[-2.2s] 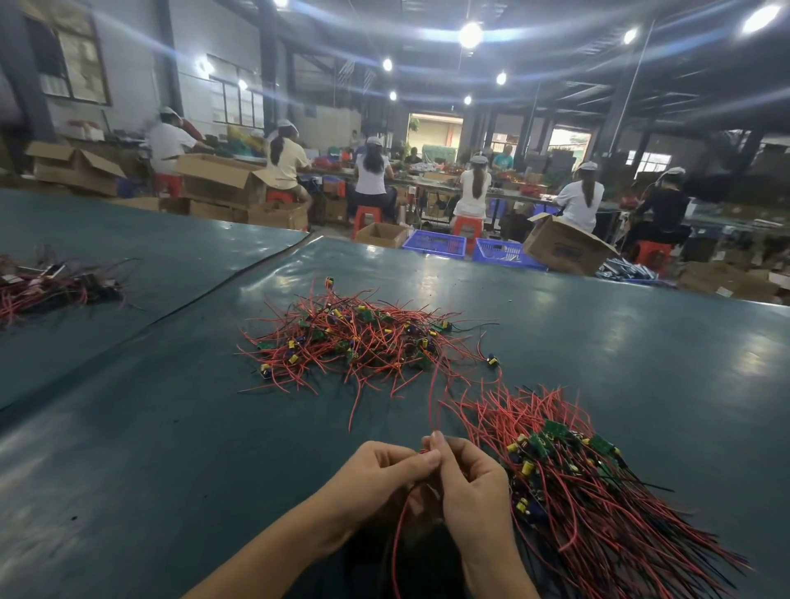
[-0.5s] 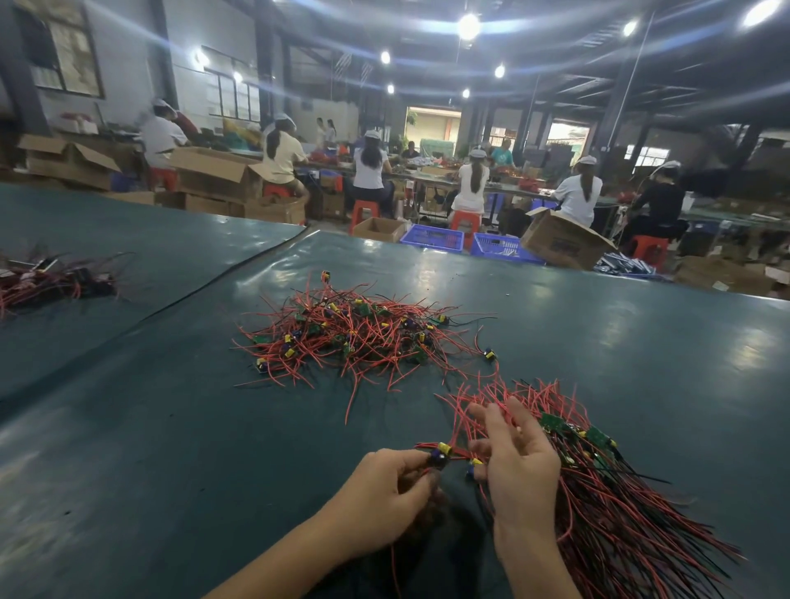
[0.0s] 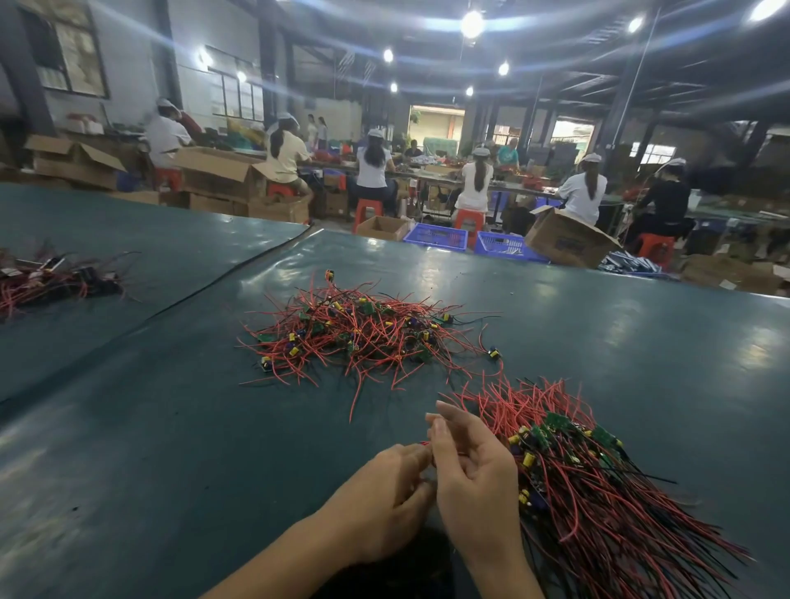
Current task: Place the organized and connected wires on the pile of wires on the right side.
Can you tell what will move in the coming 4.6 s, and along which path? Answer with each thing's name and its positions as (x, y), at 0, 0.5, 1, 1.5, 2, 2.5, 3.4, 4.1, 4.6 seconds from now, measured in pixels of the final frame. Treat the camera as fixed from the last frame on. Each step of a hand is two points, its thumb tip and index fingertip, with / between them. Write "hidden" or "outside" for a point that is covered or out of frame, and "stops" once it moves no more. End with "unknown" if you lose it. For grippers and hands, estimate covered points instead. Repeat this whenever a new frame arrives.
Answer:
small circuit board with red and black wires: (265, 362) (271, 365) (275, 368) (290, 396) (377, 395) (429, 451) (422, 435) (416, 426) (407, 412)
small bunch of wired circuit boards: (470, 463) (459, 461) (452, 465) (453, 465) (464, 456) (463, 460) (461, 468) (451, 470) (494, 459)
left hand: (432, 473)/(459, 461) (302, 374)/(289, 342) (289, 366)/(278, 355) (312, 385)/(292, 382) (380, 392)/(386, 377) (430, 433)/(430, 428) (447, 436)/(432, 456) (439, 424)/(425, 449) (437, 412)/(420, 436)
right hand: (432, 425)/(430, 409) (441, 442)/(436, 434) (434, 446)/(430, 442) (431, 447)/(428, 445) (445, 441)/(446, 441) (443, 424)/(427, 441) (449, 418)/(434, 422) (434, 419)/(421, 425) (525, 401)/(513, 399)

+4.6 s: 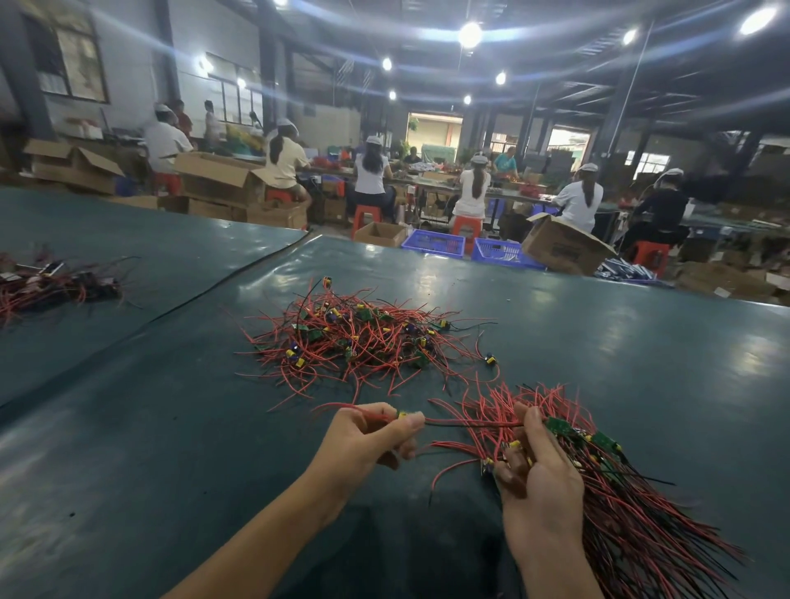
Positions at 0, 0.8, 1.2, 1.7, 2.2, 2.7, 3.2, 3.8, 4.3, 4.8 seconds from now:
small circuit board with red and black wires: (405, 419) (419, 454) (425, 467) (423, 466) (431, 476) (443, 471) (419, 466) hidden hidden hidden
small circuit board with red and black wires: hidden hidden hidden hidden hidden hidden (289, 351) (289, 351) (296, 361) (306, 364)
left hand: (435, 419)/(417, 442) (438, 413)/(449, 469) (452, 442)/(447, 485) (455, 442)/(436, 491) (461, 458)/(443, 501) (447, 449)/(455, 482) (412, 458)/(430, 448) (298, 370)/(292, 356) (307, 363)/(297, 351) (308, 372)/(307, 350)
right hand: (521, 408)/(509, 406) (422, 428)/(404, 458) (450, 417)/(433, 421) (492, 407)/(469, 425) (482, 413)/(466, 420) (511, 411)/(509, 406) (421, 438)/(414, 432) (415, 454)/(425, 426) (413, 461)/(421, 431) (412, 462)/(419, 435)

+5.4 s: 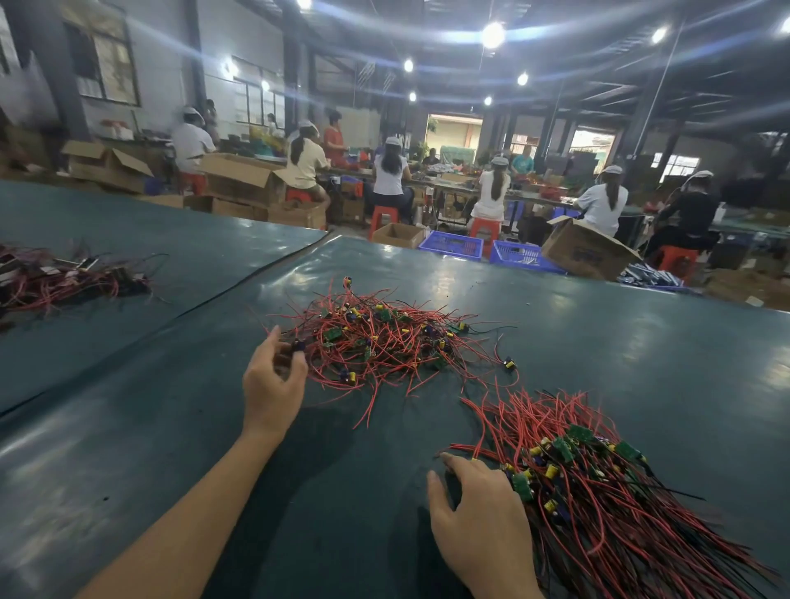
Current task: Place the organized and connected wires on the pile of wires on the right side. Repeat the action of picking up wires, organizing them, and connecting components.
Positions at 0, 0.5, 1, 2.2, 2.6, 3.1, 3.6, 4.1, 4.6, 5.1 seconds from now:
small circuit board with red and black wires: (296, 347) (404, 390) (449, 441) (455, 435) (454, 430) (420, 397) (453, 442) (459, 459) (472, 480) (464, 466)
small bunch of wired circuit boards: hidden (461, 476) hidden hidden (492, 471) (480, 470) (488, 470) (497, 471) (504, 472) (479, 472)
left hand: (300, 352)/(282, 327) (405, 389)/(403, 383) (464, 443)/(454, 455) (464, 435)/(469, 455) (452, 423)/(453, 447) (419, 391)/(424, 408) (456, 426)/(473, 432) (471, 442)/(471, 462) (487, 485)/(471, 498) (476, 449)/(464, 476)
right hand: (428, 462)/(437, 438) (432, 444)/(434, 439) (464, 431)/(444, 450) (462, 426)/(449, 442) (541, 419)/(521, 420) (570, 421)/(482, 412) (470, 419)/(433, 441) (457, 434)/(437, 436) (539, 413)/(514, 413) (469, 422)/(454, 435)

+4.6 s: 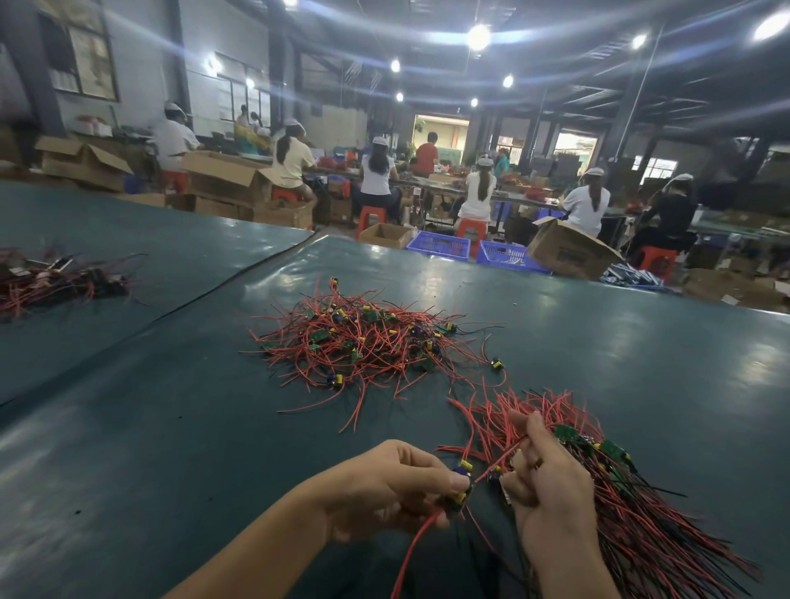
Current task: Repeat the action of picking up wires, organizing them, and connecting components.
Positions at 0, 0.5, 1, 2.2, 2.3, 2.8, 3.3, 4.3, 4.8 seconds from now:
small circuit board with red and black wires: (459, 484) (450, 471) (445, 441) hidden hidden hidden hidden hidden hidden
small circuit board with red and black wires: hidden hidden hidden hidden hidden (379, 406) (433, 439) (427, 446) (424, 442)
small bunch of wired circuit boards: (491, 473) (467, 474) (478, 471) (468, 470) (467, 470) (472, 473) stops
left hand: (475, 488)/(458, 502) (464, 452)/(451, 479) (458, 435)/(459, 452) (347, 402)/(338, 372) (345, 394)/(336, 366) (393, 396)/(400, 370) (435, 446)/(412, 429) (427, 448)/(444, 403) (444, 451)/(446, 419)
right hand: (526, 413)/(501, 414) (457, 424)/(441, 438) (514, 406)/(500, 412) (436, 450)/(442, 430) (436, 451)/(440, 430) (434, 441)/(424, 448) (445, 446)/(437, 433) (433, 459)/(423, 436) (434, 449)/(432, 436)

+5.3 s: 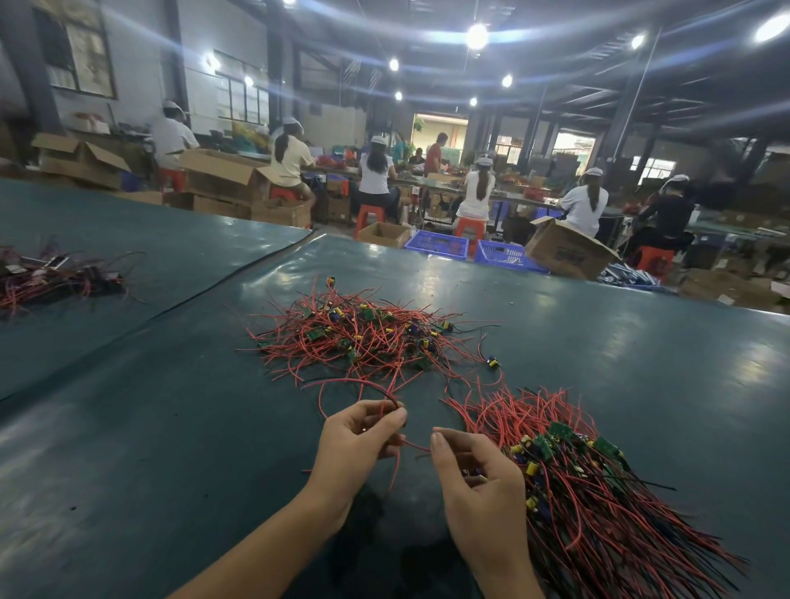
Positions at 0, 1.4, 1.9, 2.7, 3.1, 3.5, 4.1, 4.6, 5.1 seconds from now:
small circuit board with red and black wires: (395, 414) (431, 458) (437, 432) (435, 445) (430, 437) (431, 440) (406, 412) (419, 440) (437, 468)
left hand: (403, 414)/(403, 411) (459, 467)/(438, 448) (401, 409)/(408, 418) (446, 450)/(443, 445) (430, 430)/(430, 433) (437, 437)/(433, 435) (406, 401)/(409, 402) (432, 422)/(445, 424) (453, 443)/(453, 480)
right hand: (431, 440)/(429, 437) (442, 439)/(429, 451) (469, 428)/(457, 444) (447, 430)/(427, 446) (534, 419)/(515, 420) (435, 423)/(419, 435) (531, 410)/(500, 413) (423, 435)/(404, 436) (440, 427)/(426, 437)

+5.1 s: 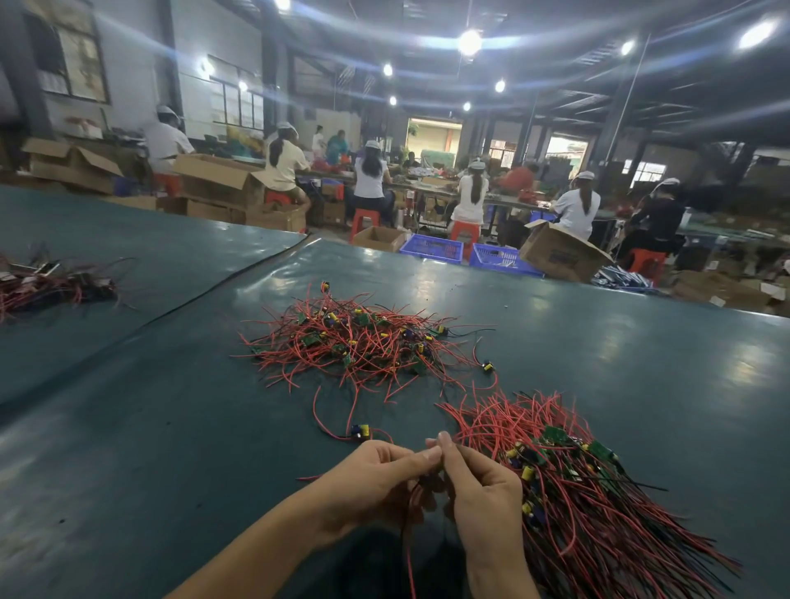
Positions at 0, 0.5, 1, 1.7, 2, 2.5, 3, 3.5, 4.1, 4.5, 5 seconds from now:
small circuit board with red and black wires: (360, 432) (360, 432) (360, 432) (360, 432) (360, 433) (361, 435) (406, 426) (406, 465) (438, 440) (433, 445) (405, 431)
small bunch of wired circuit boards: (469, 480) (469, 481) (458, 477) (457, 477) (425, 481) (440, 477) (455, 474) (460, 480) (460, 476) stops
left hand: (448, 449)/(448, 487) (455, 465)/(433, 504) (453, 449)/(431, 497) (432, 466)/(438, 491) (403, 459)/(411, 440) (367, 429)/(377, 409) (412, 428)/(415, 419) (428, 445)/(417, 477) (436, 433)/(435, 479) (436, 438)/(437, 468) (424, 425)/(413, 467)
right hand: (435, 434)/(421, 444) (520, 419)/(495, 423) (472, 424)/(452, 435) (454, 433)/(438, 442) (413, 457)/(405, 446) (419, 467)/(426, 436) (421, 455)/(430, 425) (428, 453)/(420, 463) (456, 437)/(440, 441) (446, 438)/(432, 443) (495, 425)/(481, 431)

